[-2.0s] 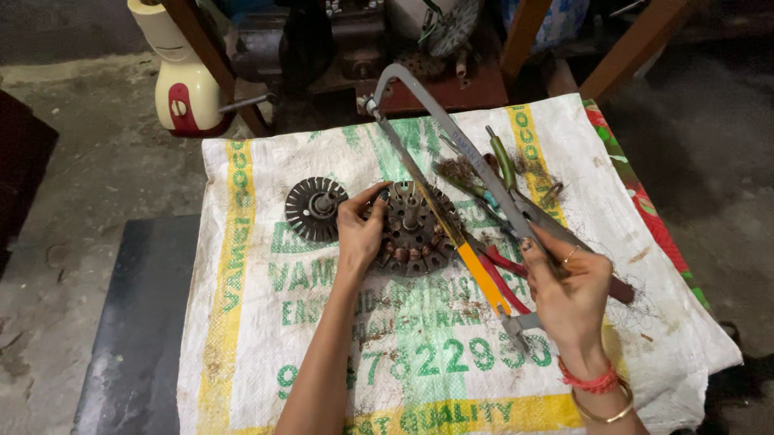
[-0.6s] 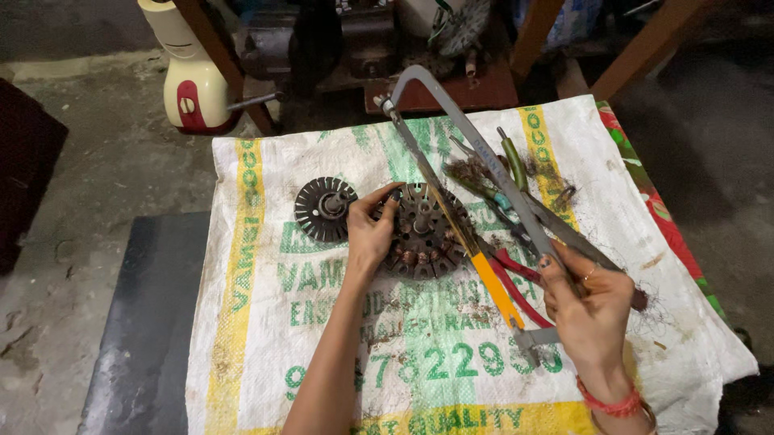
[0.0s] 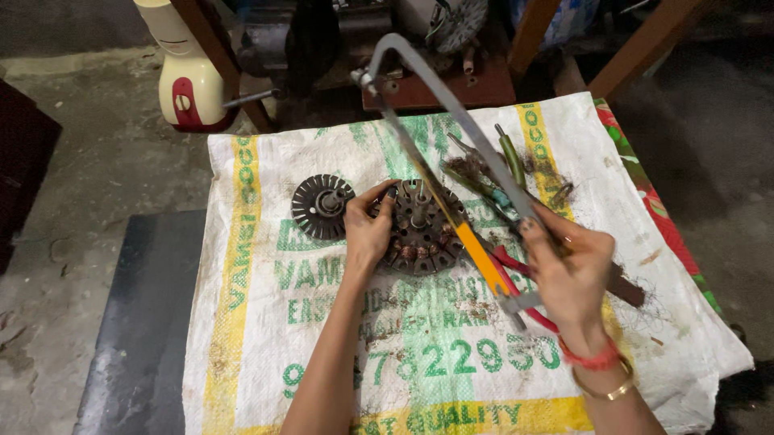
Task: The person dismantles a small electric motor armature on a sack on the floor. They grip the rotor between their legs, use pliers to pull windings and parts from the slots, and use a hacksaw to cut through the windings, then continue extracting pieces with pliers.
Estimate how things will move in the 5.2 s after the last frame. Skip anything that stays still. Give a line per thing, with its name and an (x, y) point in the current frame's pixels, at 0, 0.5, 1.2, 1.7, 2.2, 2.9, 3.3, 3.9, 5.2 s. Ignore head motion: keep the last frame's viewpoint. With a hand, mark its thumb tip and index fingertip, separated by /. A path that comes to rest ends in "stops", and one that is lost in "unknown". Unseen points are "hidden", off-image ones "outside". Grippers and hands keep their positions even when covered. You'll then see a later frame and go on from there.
grey hacksaw with orange blade: (464, 123) (453, 136) (448, 130) (434, 125) (441, 121) (447, 131) (445, 124) (465, 137) (480, 144)
large slotted motor armature with copper windings: (421, 226) (424, 226) (423, 226) (423, 226) (423, 226) (423, 227) (423, 227) (421, 227) (413, 212)
left hand: (390, 197)/(392, 179) (391, 197)/(394, 181) (391, 200)/(391, 184) (392, 198)/(395, 181) (393, 199)/(397, 181) (395, 197)/(387, 188) (394, 199)/(385, 191) (392, 197)/(387, 187) (396, 214)/(366, 183)
right hand: (526, 227)/(526, 204) (516, 225)/(518, 204) (515, 217)/(515, 194) (500, 207)/(499, 185) (517, 222)/(516, 197) (522, 225)/(522, 200) (516, 221)/(516, 199) (529, 238)/(531, 213) (531, 232)/(495, 235)

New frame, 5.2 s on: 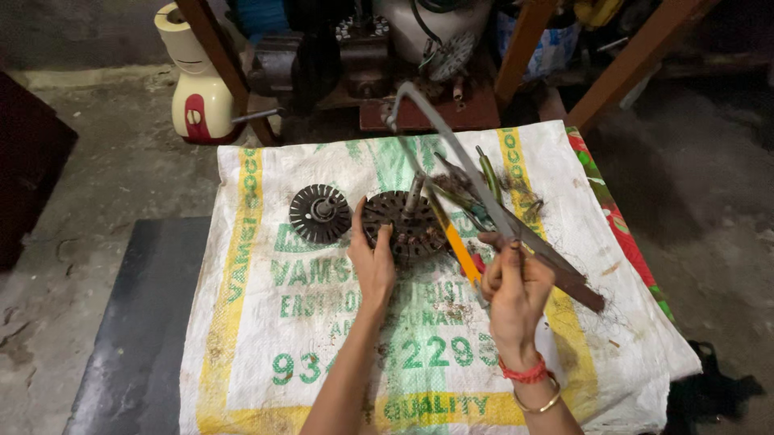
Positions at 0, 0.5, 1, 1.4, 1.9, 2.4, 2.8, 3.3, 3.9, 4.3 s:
grey hacksaw with orange blade: (464, 162) (464, 168) (451, 167) (434, 169) (431, 164) (430, 157) (441, 164) (437, 151) (432, 151) (427, 153)
right hand: (509, 244)/(478, 247) (503, 244)/(478, 258) (491, 269)/(466, 280) (484, 260)/(465, 277) (476, 254)/(459, 270) (472, 241)/(457, 257) (489, 252)/(476, 269) (480, 238)/(468, 256) (478, 232)/(464, 252) (472, 244)/(460, 259)

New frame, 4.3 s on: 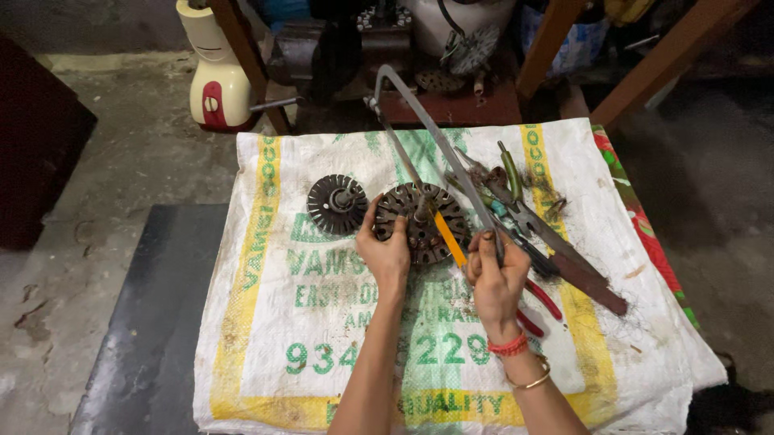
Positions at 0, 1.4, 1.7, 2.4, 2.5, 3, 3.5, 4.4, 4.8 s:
grey hacksaw with orange blade: (445, 147) (458, 148) (470, 165) (456, 141) (461, 145) (468, 152) (469, 154) (467, 148) (465, 143)
right hand: (487, 242)/(474, 257) (495, 249)/(480, 266) (505, 268)/(490, 284) (486, 235)/(475, 252) (491, 243)/(480, 262) (497, 252)/(483, 269) (498, 256)/(484, 272) (496, 247)/(482, 267) (491, 241)/(479, 260)

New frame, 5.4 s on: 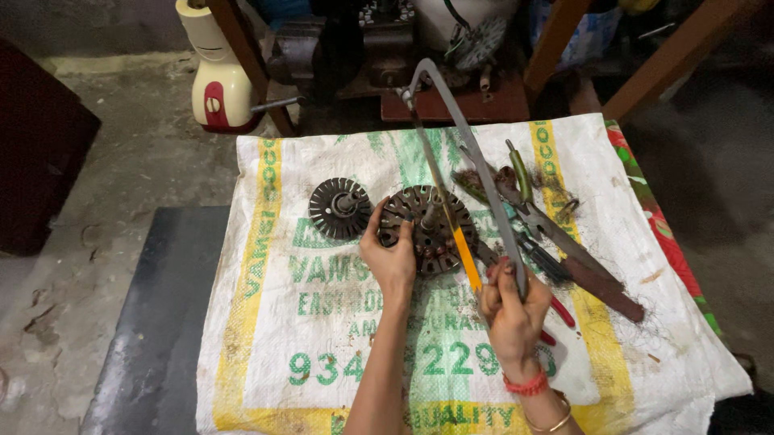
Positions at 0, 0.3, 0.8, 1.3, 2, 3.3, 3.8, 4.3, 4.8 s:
grey hacksaw with orange blade: (476, 157) (458, 139) (468, 147) (468, 142) (477, 148) (465, 148) (467, 148) (465, 147) (472, 149)
right hand: (507, 265)/(493, 285) (491, 237)/(481, 256) (501, 248)/(490, 267) (499, 241)/(488, 260) (503, 256)/(493, 276) (495, 247)/(483, 263) (500, 247)/(487, 265) (499, 249)/(488, 268) (503, 255)/(491, 273)

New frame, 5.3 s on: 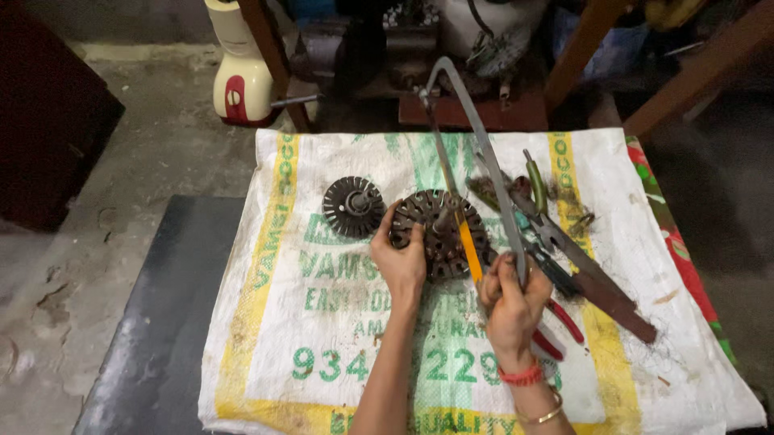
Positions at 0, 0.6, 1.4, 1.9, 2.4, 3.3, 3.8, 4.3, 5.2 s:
grey hacksaw with orange blade: (486, 150) (478, 163) (477, 167) (475, 164) (471, 158) (481, 149) (476, 148) (470, 141) (480, 149)
right hand: (508, 260)/(498, 280) (501, 280)/(493, 292) (507, 270)/(494, 290) (505, 265)/(494, 281) (503, 261)/(489, 275) (513, 252)/(500, 271) (501, 254)/(490, 270) (492, 246)/(481, 262) (505, 260)/(493, 276)

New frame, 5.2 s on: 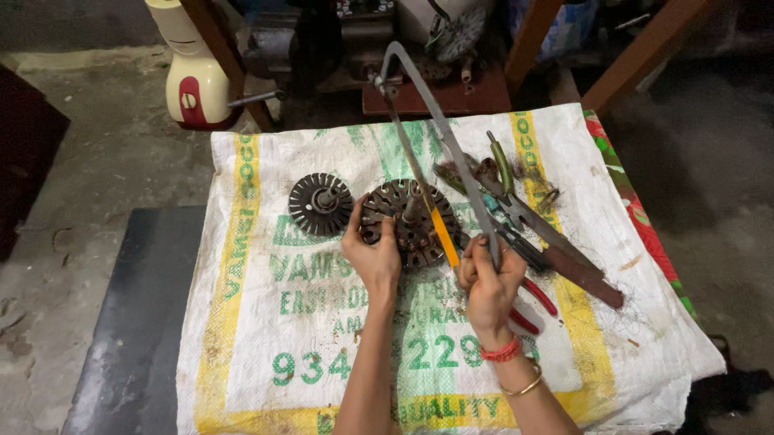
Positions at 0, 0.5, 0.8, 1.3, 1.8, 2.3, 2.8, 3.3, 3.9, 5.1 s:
grey hacksaw with orange blade: (447, 135) (443, 135) (459, 154) (453, 151) (447, 150) (440, 153) (442, 150) (443, 150) (448, 151) (458, 148)
right hand: (481, 243)/(471, 261) (481, 241)/(471, 260) (493, 261)/(481, 278) (486, 259)/(476, 276) (480, 259)/(467, 277) (480, 257)/(468, 273) (483, 256)/(470, 274) (491, 256)/(477, 275) (502, 256)/(490, 275) (501, 262)/(488, 280)

